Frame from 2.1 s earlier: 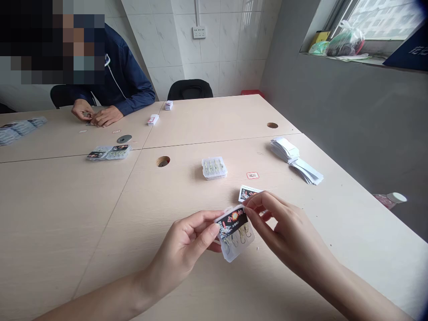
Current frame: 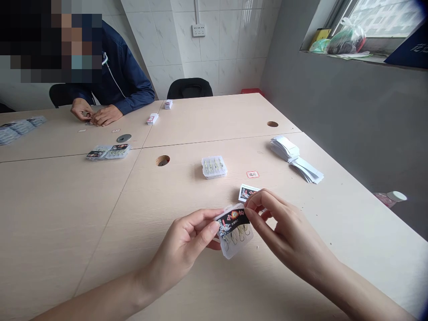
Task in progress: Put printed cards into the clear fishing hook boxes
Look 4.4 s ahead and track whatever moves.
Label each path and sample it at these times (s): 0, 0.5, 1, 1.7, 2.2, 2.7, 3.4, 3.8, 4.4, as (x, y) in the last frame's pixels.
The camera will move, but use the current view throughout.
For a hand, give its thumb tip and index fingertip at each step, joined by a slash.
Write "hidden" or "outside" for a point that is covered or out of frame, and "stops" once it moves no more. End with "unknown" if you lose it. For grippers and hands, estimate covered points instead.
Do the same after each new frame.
left hand: (220, 223)/(230, 208) (220, 224)/(232, 210) (220, 225)/(233, 210) (218, 221)/(229, 208) (219, 220)/(231, 209) (217, 218)/(229, 207) (215, 213)/(226, 206) (223, 228)/(227, 205) (224, 232)/(226, 208)
right hand: (251, 209)/(254, 220) (249, 208)/(253, 218) (251, 207)/(254, 214) (248, 209)/(248, 210) (248, 209)/(248, 211) (249, 207)/(246, 211) (248, 203)/(241, 211) (249, 205)/(248, 210) (251, 208)/(248, 211)

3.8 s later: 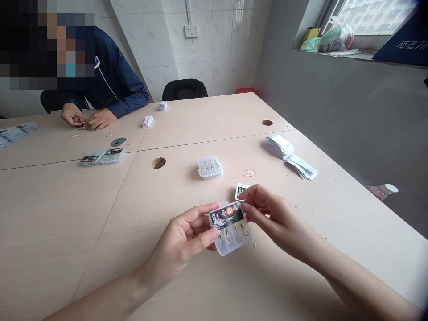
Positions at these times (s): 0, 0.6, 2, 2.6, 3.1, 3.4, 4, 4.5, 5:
right hand: (244, 204)/(243, 208) (246, 206)/(243, 209) (246, 209)/(243, 215) (245, 210)/(243, 218) (243, 210)/(243, 209) (244, 208)/(243, 215) (243, 210)/(243, 218) (244, 207)/(244, 214) (242, 210)/(242, 215)

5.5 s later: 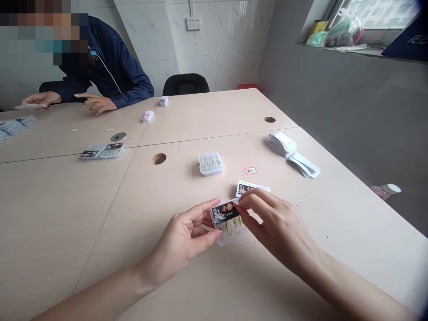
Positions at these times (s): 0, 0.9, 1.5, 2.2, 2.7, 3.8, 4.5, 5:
right hand: (243, 207)/(242, 213) (246, 207)/(248, 217) (244, 209)/(247, 218) (237, 213)/(241, 210) (243, 209)/(241, 216) (238, 212)/(243, 216) (241, 209)/(241, 212) (243, 213)/(240, 218)

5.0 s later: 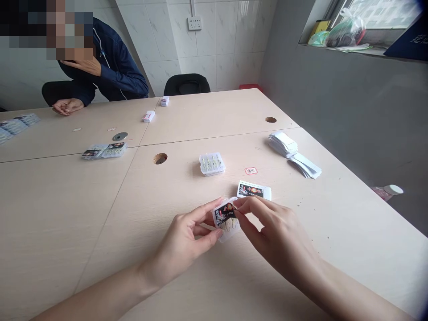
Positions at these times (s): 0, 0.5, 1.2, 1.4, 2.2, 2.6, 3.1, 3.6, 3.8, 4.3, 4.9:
right hand: (244, 213)/(241, 218) (242, 217)/(233, 214) (243, 221)/(233, 223) (244, 224)/(237, 231) (242, 209)/(245, 214) (244, 201)/(250, 213) (240, 199)/(249, 214) (240, 199)/(251, 214) stops

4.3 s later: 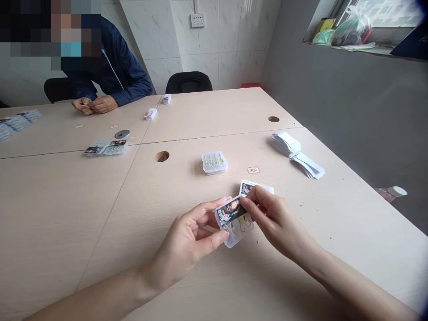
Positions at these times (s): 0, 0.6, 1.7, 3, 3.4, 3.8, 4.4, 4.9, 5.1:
clear plastic fishing hook box: (235, 222) (235, 223) (232, 226) (220, 232) (219, 229) (219, 227) (218, 227) (219, 231) (221, 233)
black printed card: (231, 210) (231, 211) (228, 216) (215, 228) (214, 228) (211, 228) (209, 229) (214, 228) (218, 225)
left hand: (229, 231)/(228, 200) (229, 233)/(229, 201) (218, 210)/(227, 212) (214, 207)/(238, 225) (213, 205)/(235, 225) (213, 202)/(232, 229) (214, 201)/(236, 223) (213, 202)/(235, 233) (213, 204)/(240, 231)
right hand: (243, 198)/(255, 214) (242, 199)/(256, 216) (242, 206)/(248, 216) (237, 226)/(238, 236) (239, 234)/(234, 242) (237, 238)/(233, 251) (243, 243)/(228, 254) (238, 232)/(237, 241) (234, 225)/(241, 230)

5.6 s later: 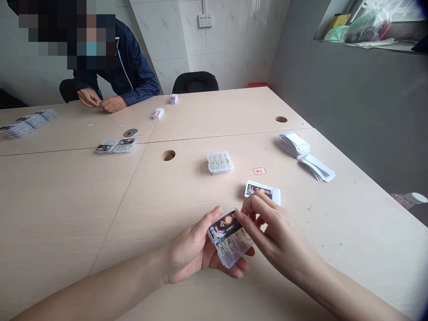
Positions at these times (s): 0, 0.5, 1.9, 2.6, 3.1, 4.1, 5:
left hand: (220, 206)/(252, 235) (220, 207)/(251, 228) stops
right hand: (242, 214)/(248, 226) (240, 214)/(249, 228) (237, 216)/(240, 222) stops

